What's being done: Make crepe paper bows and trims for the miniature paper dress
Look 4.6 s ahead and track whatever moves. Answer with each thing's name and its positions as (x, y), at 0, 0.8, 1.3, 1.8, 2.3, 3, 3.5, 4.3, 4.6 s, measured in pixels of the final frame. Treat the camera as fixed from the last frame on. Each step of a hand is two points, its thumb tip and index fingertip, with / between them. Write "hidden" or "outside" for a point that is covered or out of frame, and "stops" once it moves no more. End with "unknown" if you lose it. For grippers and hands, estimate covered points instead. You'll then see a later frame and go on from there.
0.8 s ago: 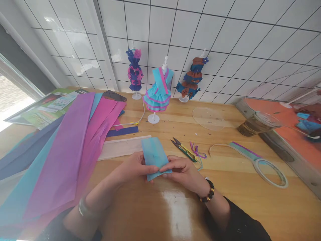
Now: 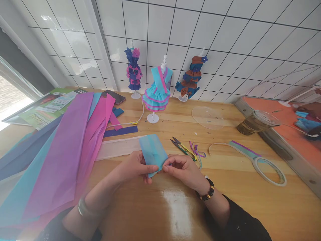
light blue crepe paper piece with purple edges: (153, 154) (161, 146) (162, 143) (160, 148) (161, 150) (157, 151) (157, 152) stops
left hand: (160, 168)/(158, 168) (157, 153)/(152, 145) (162, 160)/(160, 161) (160, 157)/(156, 158) (159, 157)/(155, 151) (160, 158)/(155, 148) (161, 159)/(156, 148) (162, 161)/(158, 150) (162, 160)/(159, 148)
right hand: (164, 168)/(164, 170) (168, 157)/(169, 160) (167, 156)/(166, 159) (166, 158)/(167, 157) (167, 157)/(169, 155) (165, 159)/(164, 155) (167, 156)/(168, 154) (165, 160)/(165, 149) (165, 160)/(164, 149)

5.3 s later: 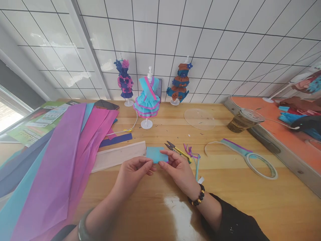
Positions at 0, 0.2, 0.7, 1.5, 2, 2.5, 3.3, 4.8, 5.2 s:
left hand: (153, 163)/(154, 164) (152, 163)/(154, 162) (155, 165)/(153, 152) (151, 165)/(152, 161) (155, 168)/(156, 162) (153, 167)/(154, 165) (153, 168)/(155, 165) (150, 167)/(151, 161) (149, 165)/(151, 165)
right hand: (160, 163)/(160, 153) (160, 163)/(160, 153) (161, 162)/(161, 153) (161, 164)/(158, 159) (159, 168)/(156, 162) (161, 166)/(156, 163) (161, 167)/(156, 162) (163, 164)/(159, 162) (163, 164)/(158, 164)

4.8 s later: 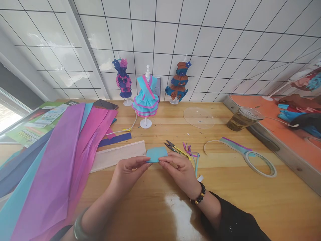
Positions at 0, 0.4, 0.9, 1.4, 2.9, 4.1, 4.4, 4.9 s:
light blue crepe paper piece with purple edges: (156, 155) (156, 156) (153, 156) (151, 155) (141, 154) (153, 153) stops
left hand: (149, 166)/(150, 160) (148, 164)/(150, 164) (154, 170)/(155, 159) (152, 167)/(153, 166) (144, 158)/(143, 157) (150, 167)/(151, 164) (150, 165)/(149, 164) (151, 164)/(147, 163)
right hand: (162, 162)/(157, 162) (161, 163)/(157, 163) (160, 165)/(155, 165) (157, 169)/(155, 159) (168, 154)/(165, 150) (161, 163)/(159, 160) stops

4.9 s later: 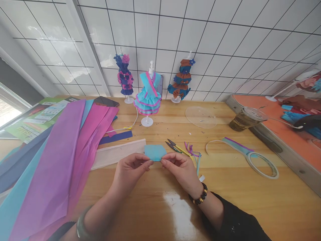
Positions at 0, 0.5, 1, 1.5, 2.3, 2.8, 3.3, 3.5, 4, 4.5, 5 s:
light blue crepe paper piece with purple edges: (155, 152) (154, 155) (151, 155) (151, 155) (159, 152) (158, 152) (158, 154) (160, 157) (155, 165) (155, 180) (156, 182)
left hand: (152, 163)/(149, 162) (155, 165)/(151, 146) (154, 164)/(149, 147) (155, 164)/(150, 147) (153, 163)/(151, 148) (154, 164)/(149, 146) (153, 165)/(152, 148) (151, 163)/(155, 155) (149, 164)/(155, 162) (151, 162)/(151, 162) (155, 167)/(155, 166)
right hand: (162, 161)/(162, 160) (162, 161)/(163, 159) (160, 163)/(159, 158) (161, 162)/(160, 154) (162, 161)/(162, 152) (163, 161)/(162, 152) (162, 161)/(161, 151) (163, 160)/(162, 150) (165, 159)/(156, 152) (162, 168)/(160, 151) (159, 166)/(156, 167)

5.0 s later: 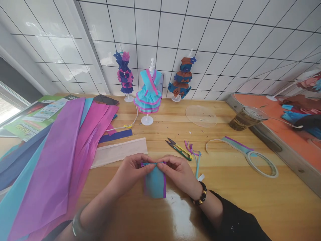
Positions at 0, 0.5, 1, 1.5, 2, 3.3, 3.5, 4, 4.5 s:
light blue crepe paper piece with purple edges: (155, 181) (153, 182) (154, 181) (155, 181) (153, 180) (151, 173) (153, 177) stops
left hand: (155, 165)/(155, 164) (155, 165)/(155, 164) (152, 164)/(152, 163) (149, 163)/(151, 163) (150, 163)/(153, 162) (150, 161)/(148, 156) (153, 164)/(151, 160) (152, 163)/(152, 156) (151, 160)/(153, 160)
right hand: (159, 165)/(156, 166) (159, 166)/(156, 164) (160, 165)/(157, 163) (162, 162)/(160, 163) (164, 163)/(159, 166) (164, 160)/(161, 152) (160, 165)/(159, 154) (162, 161)/(162, 151) (161, 163)/(161, 153)

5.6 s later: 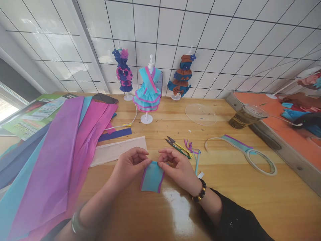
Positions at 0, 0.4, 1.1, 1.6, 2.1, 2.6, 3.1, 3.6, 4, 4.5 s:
light blue crepe paper piece with purple edges: (152, 177) (154, 177) (151, 181) (154, 186) (153, 186) (153, 189) (151, 181) (153, 177) stops
left hand: (151, 161)/(148, 156) (148, 154)/(148, 150) (151, 161)/(151, 155) (155, 165)/(157, 160) (154, 168)/(157, 162) (155, 167)/(158, 158) (150, 163)/(152, 155) (149, 159)/(151, 157) stops
right hand: (160, 163)/(159, 153) (160, 162)/(160, 152) (157, 164)/(156, 152) (156, 166)/(155, 156) (156, 169)/(153, 157) (157, 169)/(152, 156) (157, 167)/(157, 164) (158, 165)/(156, 161) (159, 164)/(157, 160) (159, 163)/(157, 159)

